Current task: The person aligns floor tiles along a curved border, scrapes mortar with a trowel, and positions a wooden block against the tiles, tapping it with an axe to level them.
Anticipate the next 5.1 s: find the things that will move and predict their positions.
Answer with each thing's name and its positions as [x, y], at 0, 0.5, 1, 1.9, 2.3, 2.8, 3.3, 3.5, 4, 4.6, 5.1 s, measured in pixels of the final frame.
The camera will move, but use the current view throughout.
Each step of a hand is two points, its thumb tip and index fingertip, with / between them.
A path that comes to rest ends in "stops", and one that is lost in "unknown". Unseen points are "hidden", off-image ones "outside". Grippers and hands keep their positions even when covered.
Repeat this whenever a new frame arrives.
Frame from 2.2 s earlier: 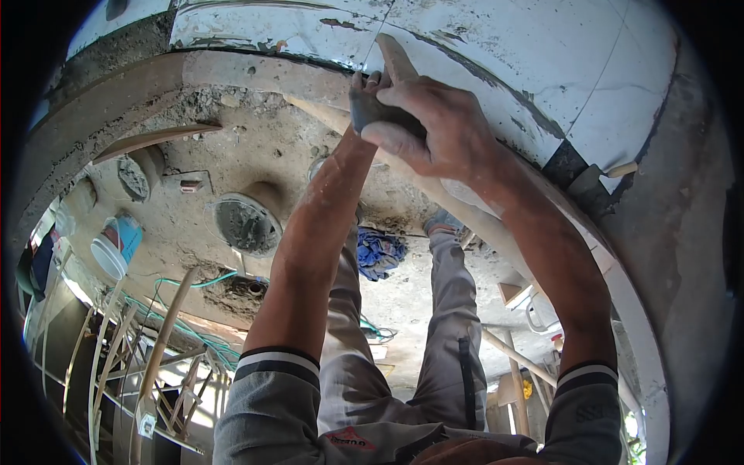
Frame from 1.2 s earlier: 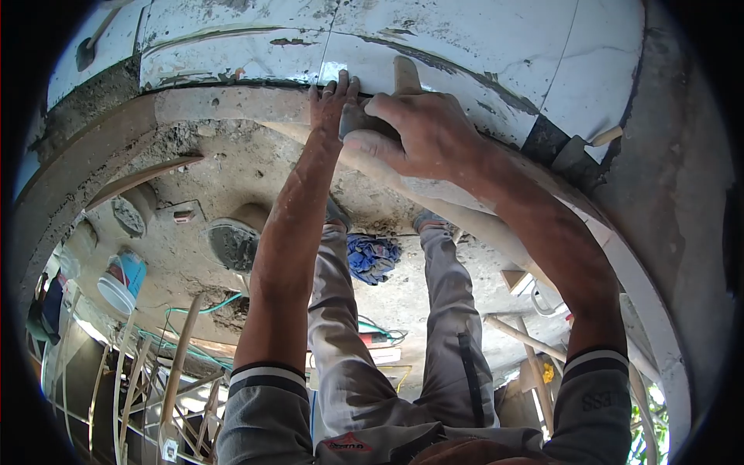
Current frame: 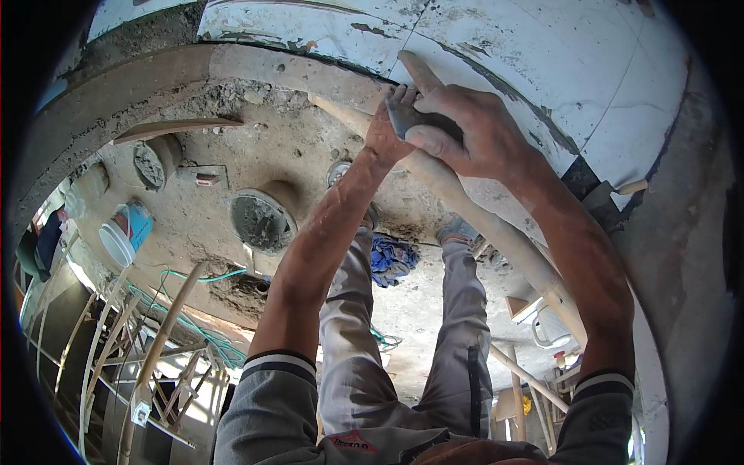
axe with wooden handle: [424, 99] [502, 124] [567, 148] [585, 177] [595, 188] [594, 196] [596, 190] [601, 182] [616, 215] [600, 205] [610, 215]
left hand: [428, 120]/[430, 96] [442, 99]/[444, 76] [452, 105]/[450, 78] [469, 111]/[483, 92] [471, 105]/[479, 90] [462, 101]/[477, 90] [457, 99]/[479, 90] [457, 102]/[481, 90] stops
right hand: [412, 139]/[421, 111] [478, 171]/[485, 134] [542, 186]/[550, 170] [565, 214]/[570, 195] [578, 234]/[583, 210] [577, 237]/[582, 216] [582, 218]/[580, 207] [594, 206]/[589, 193] [648, 235]/[642, 227] [631, 225]/[626, 218] [635, 237]/[631, 230]

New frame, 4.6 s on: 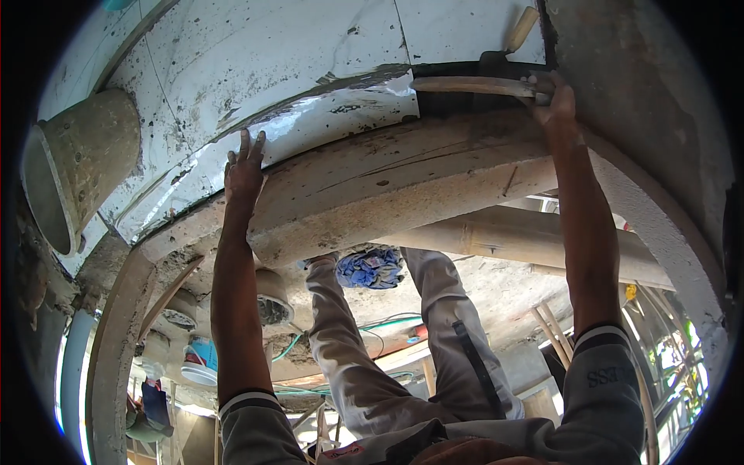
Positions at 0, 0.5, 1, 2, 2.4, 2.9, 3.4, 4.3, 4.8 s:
axe with wooden handle: [494, 87] [515, 87] [504, 85] [342, 233] [248, 353] [164, 294] [158, 253] [156, 257] [158, 235]
left hand: [260, 164]/[260, 131] [259, 165]/[262, 133] [258, 163]/[261, 133] [266, 154]/[259, 134] [239, 283]/[248, 269] [292, 295]/[297, 284] [274, 319]/[281, 309] [257, 302]/[260, 292] [265, 323]/[270, 317]
right hand: [553, 75]/[539, 72] [570, 86]/[557, 82] [559, 72]/[547, 71] [423, 320]/[416, 195] [302, 393]/[269, 343] [169, 300]/[150, 280] [157, 258]/[147, 235] [148, 263]/[139, 233] [148, 237]/[139, 211]

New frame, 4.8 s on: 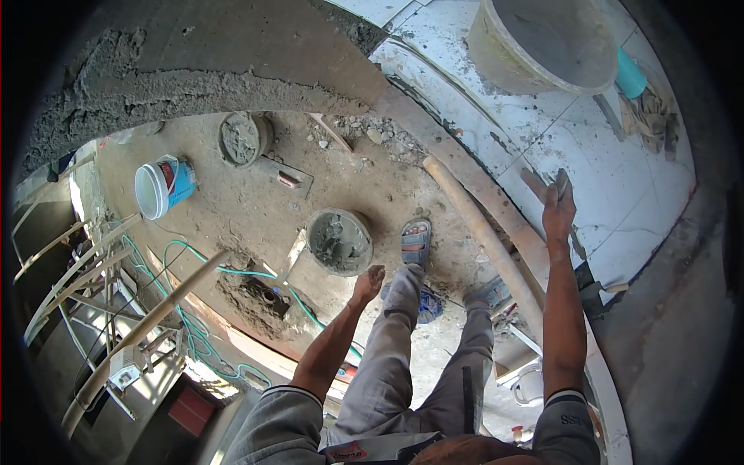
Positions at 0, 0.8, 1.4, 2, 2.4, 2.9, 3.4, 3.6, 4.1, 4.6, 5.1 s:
axe with wooden handle: [546, 189] [372, 27] [459, 92] [548, 209] [557, 210] [571, 230] [580, 224] [584, 234] [592, 265] [593, 277] [589, 250]
left hand: [385, 271]/[381, 268] [407, 302]/[408, 298] [408, 308]/[408, 300] [438, 321]/[437, 314] [444, 327]/[444, 320] [453, 308]/[451, 301] [489, 241]/[486, 233] [526, 205]/[528, 191] [520, 213]/[531, 203] [513, 216]/[519, 201] [514, 213]/[516, 197]
right hand: [554, 186]/[562, 172] [375, 30]/[379, 14] [473, 98]/[484, 87] [545, 225]/[550, 207] [558, 224]/[567, 212] [573, 236]/[581, 227] [586, 227]/[593, 220] [596, 236]/[602, 228] [600, 270]/[606, 263] [585, 290]/[594, 279] [590, 257]/[596, 249]

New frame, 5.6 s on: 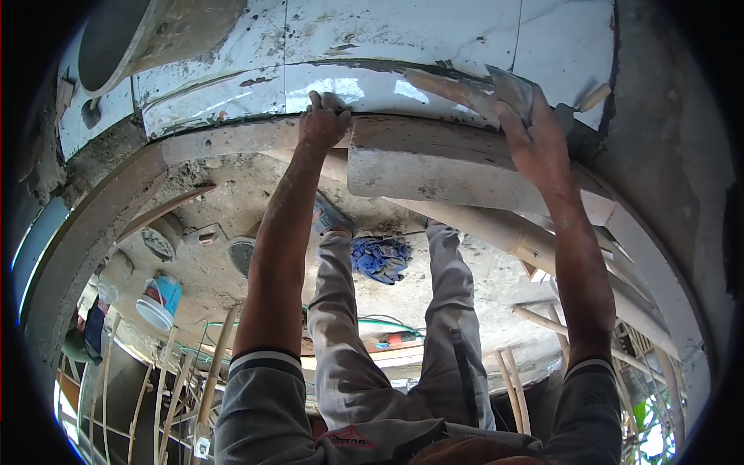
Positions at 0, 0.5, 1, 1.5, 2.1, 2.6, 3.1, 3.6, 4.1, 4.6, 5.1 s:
axe with wooden handle: [474, 95] [582, 208] [424, 277] [360, 250] [361, 234] [328, 233] hidden hidden hidden hidden hidden
thin metal chisel: hidden hidden hidden hidden hidden [367, 273] [539, 135] hidden hidden hidden hidden
left hand: [346, 118]/[330, 100] [429, 133]/[414, 103] [427, 314]/[421, 299] [370, 260]/[365, 263] [373, 270]/[355, 252] [317, 231]/[318, 222] [351, 132]/[348, 131] [348, 137]/[350, 145] stops
right hand: [500, 106]/[507, 88] [639, 222]/[634, 197] [442, 285]/[432, 280] [402, 247]/[405, 245] [409, 243]/[415, 239] [366, 267]/[362, 269] [562, 153]/[555, 143] [515, 140]/[512, 140] [508, 136]/[506, 136] [506, 142]/[501, 138] [489, 137]/[483, 130]

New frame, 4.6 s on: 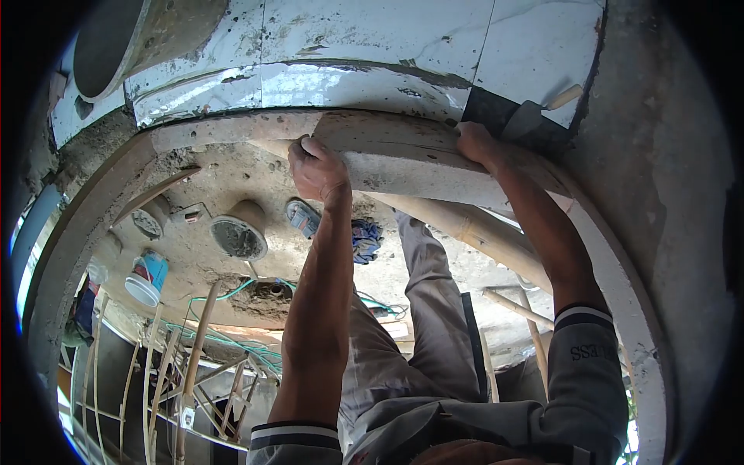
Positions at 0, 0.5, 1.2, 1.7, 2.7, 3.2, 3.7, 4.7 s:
right hand: [460, 137]/[457, 134] [442, 133]/[439, 126] [428, 120]/[436, 113] [415, 134]/[415, 123] [423, 132]/[428, 132] [430, 130]/[433, 130] [430, 134]/[438, 127] [543, 112]/[546, 99]

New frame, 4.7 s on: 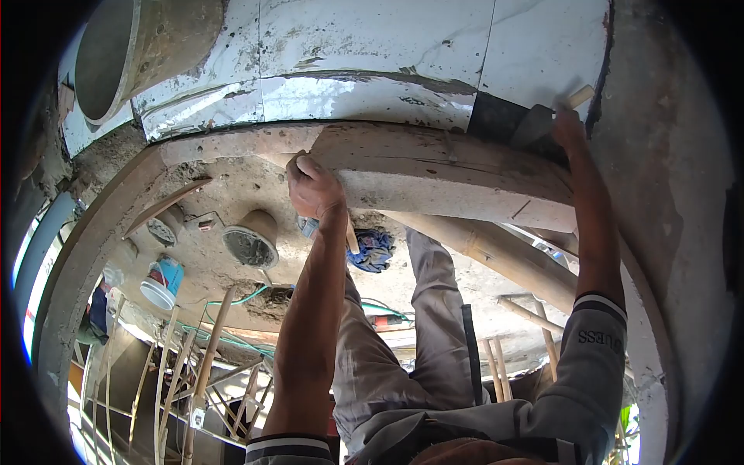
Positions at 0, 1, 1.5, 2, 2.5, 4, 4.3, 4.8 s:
trowel with wooden handle: [544, 119] [501, 87] [506, 101] [263, 61] [331, 51] [272, 93] [326, 90] [475, 104]
right hand: [553, 116]/[556, 102] [531, 118]/[535, 106] [542, 106]/[539, 95] [308, 45]/[295, 38] [371, 24]/[356, 28] [311, 97]/[310, 86] [365, 98]/[359, 84] [500, 126]/[495, 110]

